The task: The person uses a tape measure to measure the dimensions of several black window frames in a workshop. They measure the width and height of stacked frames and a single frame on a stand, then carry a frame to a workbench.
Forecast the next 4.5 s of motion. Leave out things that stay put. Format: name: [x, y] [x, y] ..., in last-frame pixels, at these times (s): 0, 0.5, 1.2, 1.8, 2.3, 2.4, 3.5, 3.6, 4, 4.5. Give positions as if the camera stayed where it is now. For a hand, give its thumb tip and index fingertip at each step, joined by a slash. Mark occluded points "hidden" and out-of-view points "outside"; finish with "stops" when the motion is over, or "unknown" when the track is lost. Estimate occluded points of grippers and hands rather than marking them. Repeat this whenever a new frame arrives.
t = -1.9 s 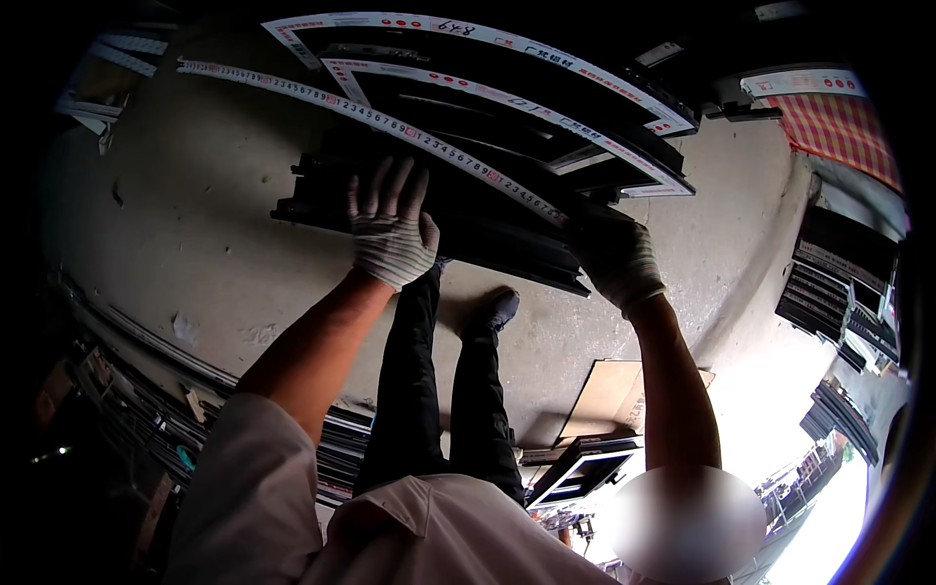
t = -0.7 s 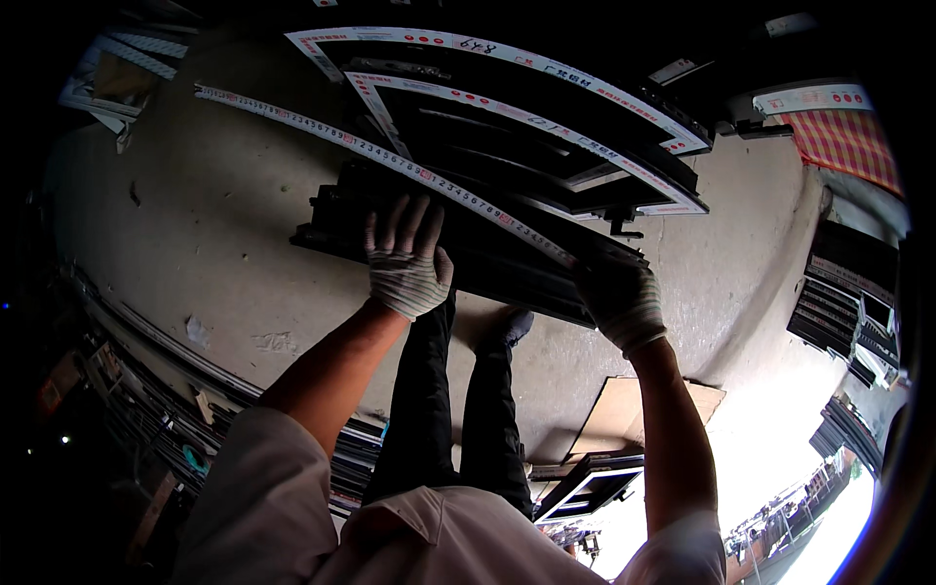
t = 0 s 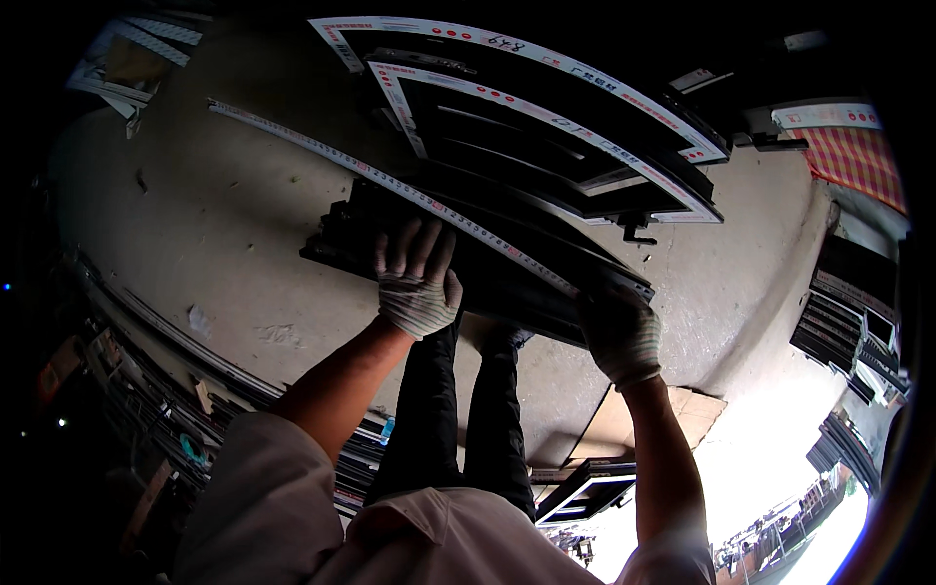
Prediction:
tape measure with extended blade: [433, 206] [432, 208] [435, 209] [434, 173] [434, 165] [435, 164] [486, 158] [495, 160] [479, 186] [508, 230]
black window frame marked 621: [534, 156] [534, 156] [534, 156] [534, 156] [534, 156] [534, 156] [545, 175] [544, 184] [532, 209] [538, 206]
medium black window frame: [497, 237] [493, 235] [505, 238] [500, 234] [501, 231] [501, 232] [542, 251] stops
small black window frame: [462, 290] [461, 287] [471, 291] [467, 286] [466, 287] [466, 286] [520, 298] stops
left hand: [451, 274]/[452, 232] [449, 276]/[452, 236] [445, 272]/[449, 231] [461, 273]/[451, 230] [461, 270]/[454, 227] [461, 263]/[457, 227] [519, 159]/[515, 114] [515, 175]/[508, 132] [483, 222]/[476, 184] [470, 216]/[478, 190]
right hand: [583, 297]/[593, 304] [580, 303]/[588, 305] [580, 299]/[591, 307] [586, 295]/[592, 298] [594, 296]/[600, 304] [594, 297]/[600, 306] [600, 289]/[604, 291] [606, 287]/[608, 297] [586, 306]/[588, 307] [580, 313]/[586, 313]

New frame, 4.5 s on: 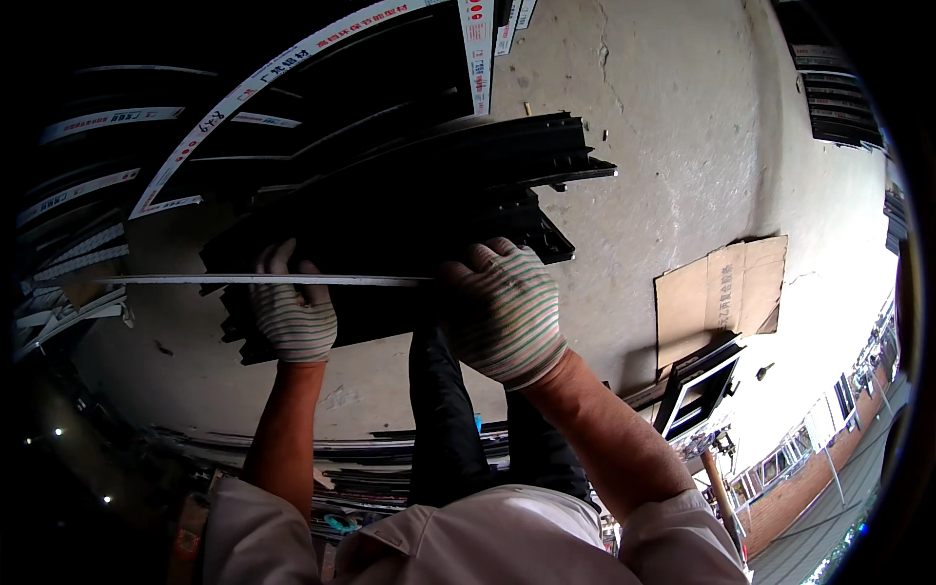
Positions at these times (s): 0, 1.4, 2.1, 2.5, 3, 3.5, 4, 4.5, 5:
tape measure with extended blade: [285, 279] [285, 287] [288, 285] [287, 284] [288, 283] [291, 282] [287, 281] [278, 283] [240, 275]

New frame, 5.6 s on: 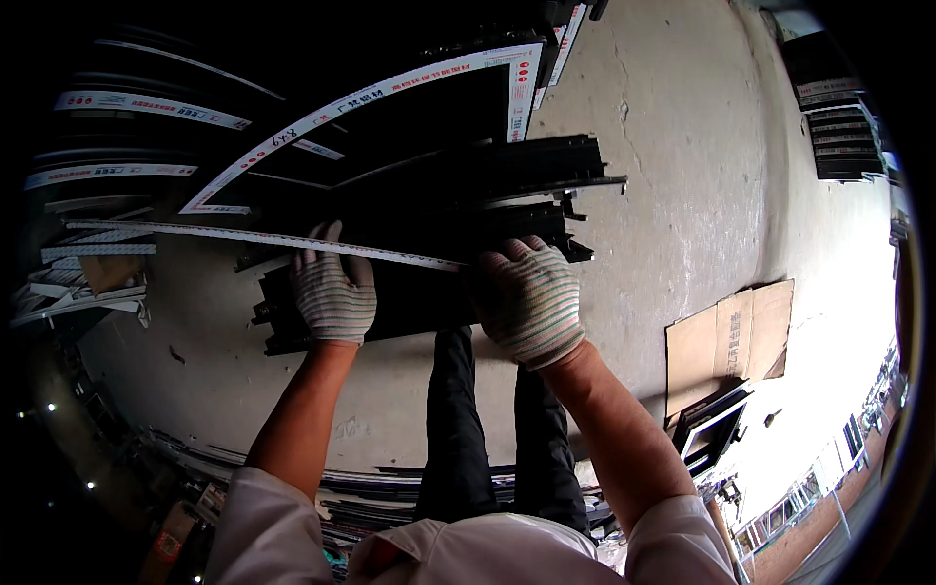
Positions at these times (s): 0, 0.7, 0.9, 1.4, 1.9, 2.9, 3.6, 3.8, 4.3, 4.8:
tape measure with extended blade: [300, 243] [310, 256] [303, 264] [305, 279] [311, 263] [347, 288] [448, 119] [427, 81] [410, 66] [413, 84]
black window frame marked 621: [431, 197] [431, 165] [421, 162] stops
medium black window frame: [421, 256] [421, 256] [418, 255] [404, 266] [413, 263] [420, 279] [421, 259] [426, 249] [426, 239] [420, 251]
left hand: [356, 255]/[336, 221] [360, 263]/[351, 235] [356, 269]/[353, 246] [364, 271]/[358, 250] [363, 269]/[355, 247] [396, 292]/[383, 269] [410, 272]/[394, 259] [418, 268]/[399, 255] [420, 261]/[398, 247] [417, 262]/[397, 246]
right hand: [474, 271]/[487, 272] [467, 280]/[482, 280] [464, 288]/[479, 287] [483, 296]/[485, 286] [489, 287]/[488, 275] [525, 302]/[513, 286] [543, 274]/[542, 270] [548, 263]/[554, 270] [543, 255]/[548, 257] [536, 257]/[539, 258]

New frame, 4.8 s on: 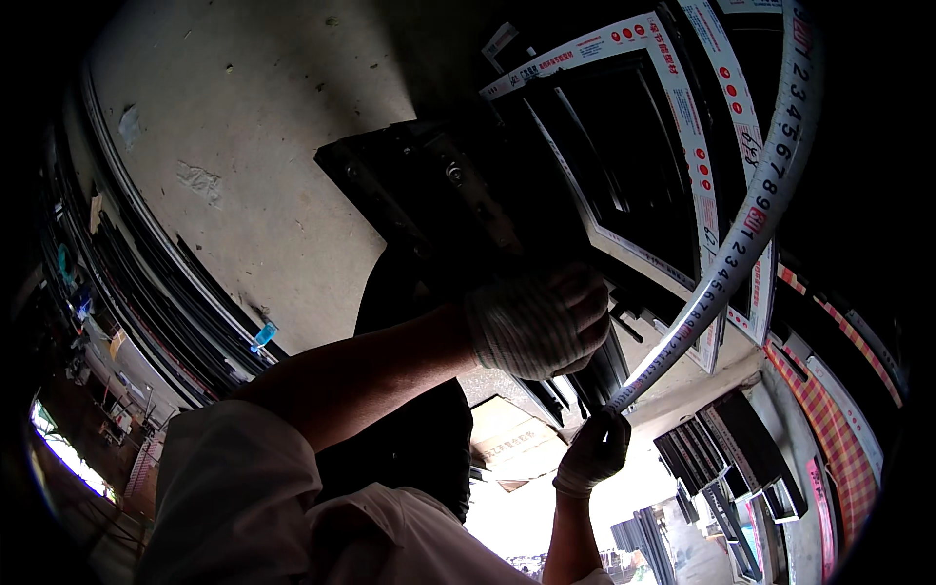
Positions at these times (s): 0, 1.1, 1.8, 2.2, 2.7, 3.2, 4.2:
tape measure with extended blade: [739, 256] [556, 181] [582, 166] [585, 175] [596, 179] [608, 183] [645, 209]
medium black window frame: [526, 234] [588, 286] [605, 313] [606, 313] [612, 314] [613, 319] [615, 329]
left hand: [588, 344]/[592, 302] [588, 316]/[631, 303] [582, 311]/[602, 298] [583, 307]/[596, 298] [591, 305]/[601, 295] [599, 306]/[605, 299] [591, 299]/[607, 293]
right hand: [606, 416]/[602, 412] [593, 408]/[599, 405] [590, 403]/[592, 405] [591, 405]/[595, 403] [595, 405]/[601, 402] [598, 405]/[600, 403] [602, 399]/[597, 401]

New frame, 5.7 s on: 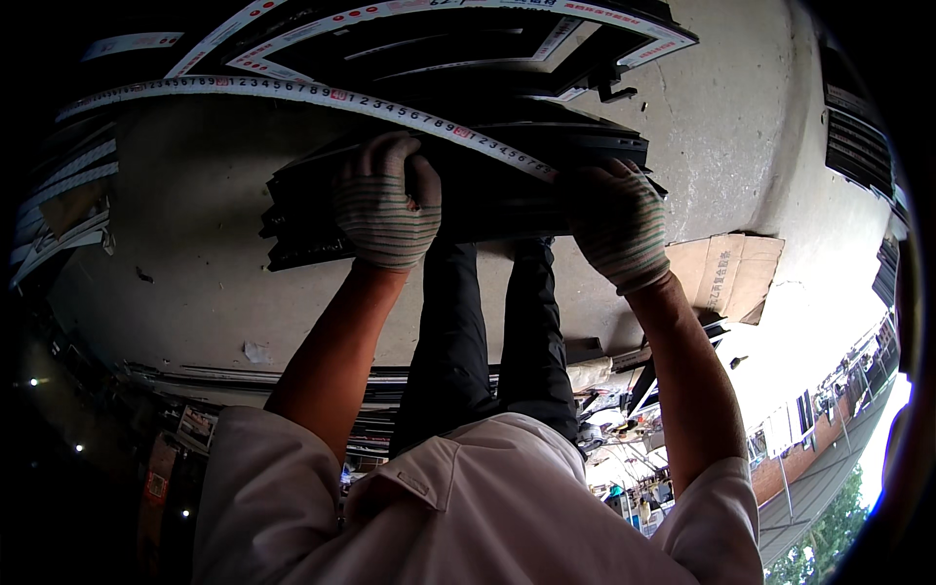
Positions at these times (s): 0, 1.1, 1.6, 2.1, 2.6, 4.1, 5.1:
tape measure with extended blade: [344, 98] [339, 102] [339, 104] [330, 106] [297, 75] [356, 118] [394, 153]
medium black window frame: [465, 146] [465, 140] [463, 137] [461, 137] [444, 148] [447, 105] [439, 101]
small black window frame: [461, 215] [461, 215] [461, 215] [461, 215] [461, 215] [461, 215] [419, 152]
left hand: [418, 153]/[414, 140] [417, 156]/[414, 141] [415, 155]/[413, 138] [410, 156]/[414, 137] [424, 158]/[415, 135] [410, 46]/[401, 44] [449, 182]/[430, 149]
right hand: [564, 182]/[571, 182] [565, 180]/[567, 183] [566, 181]/[568, 180] [564, 184]/[568, 183] [576, 182]/[580, 184] [600, 264]/[606, 274] [661, 278]/[670, 289]

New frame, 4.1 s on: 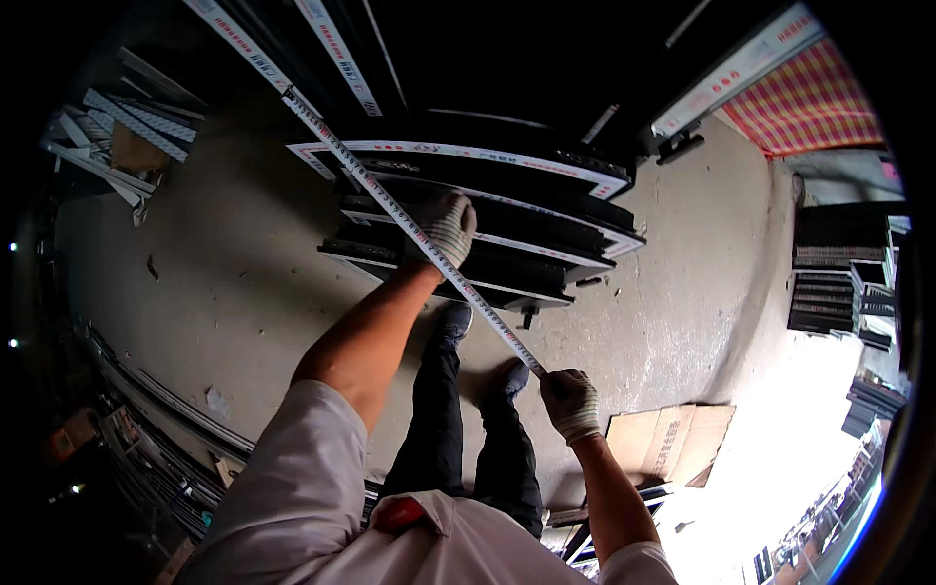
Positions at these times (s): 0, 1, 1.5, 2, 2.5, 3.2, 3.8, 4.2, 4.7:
tape measure with extended blade: [420, 238] [434, 271] [392, 289] [383, 297] [446, 218] [394, 233] [358, 273] [456, 305] [691, 424]
small black window frame: [446, 284] [438, 282] [427, 317] [396, 349] [395, 324] [378, 328] [372, 325] [431, 392] [554, 442]
left hand: [470, 207]/[465, 204] [465, 293]/[462, 270] [494, 395]/[499, 393] [473, 411]/[485, 416] [522, 370]/[524, 373] [473, 351]/[475, 353] [443, 390]/[461, 395] [538, 455]/[535, 452] [638, 463]/[620, 456]
right hand: [547, 377]/[550, 386] [590, 389]/[597, 399] [562, 431]/[568, 430] [569, 438]/[580, 442] [585, 405]/[593, 412] [552, 377]/[565, 383] [549, 448]/[554, 450] [575, 513]/[572, 506] [648, 533]/[634, 530]

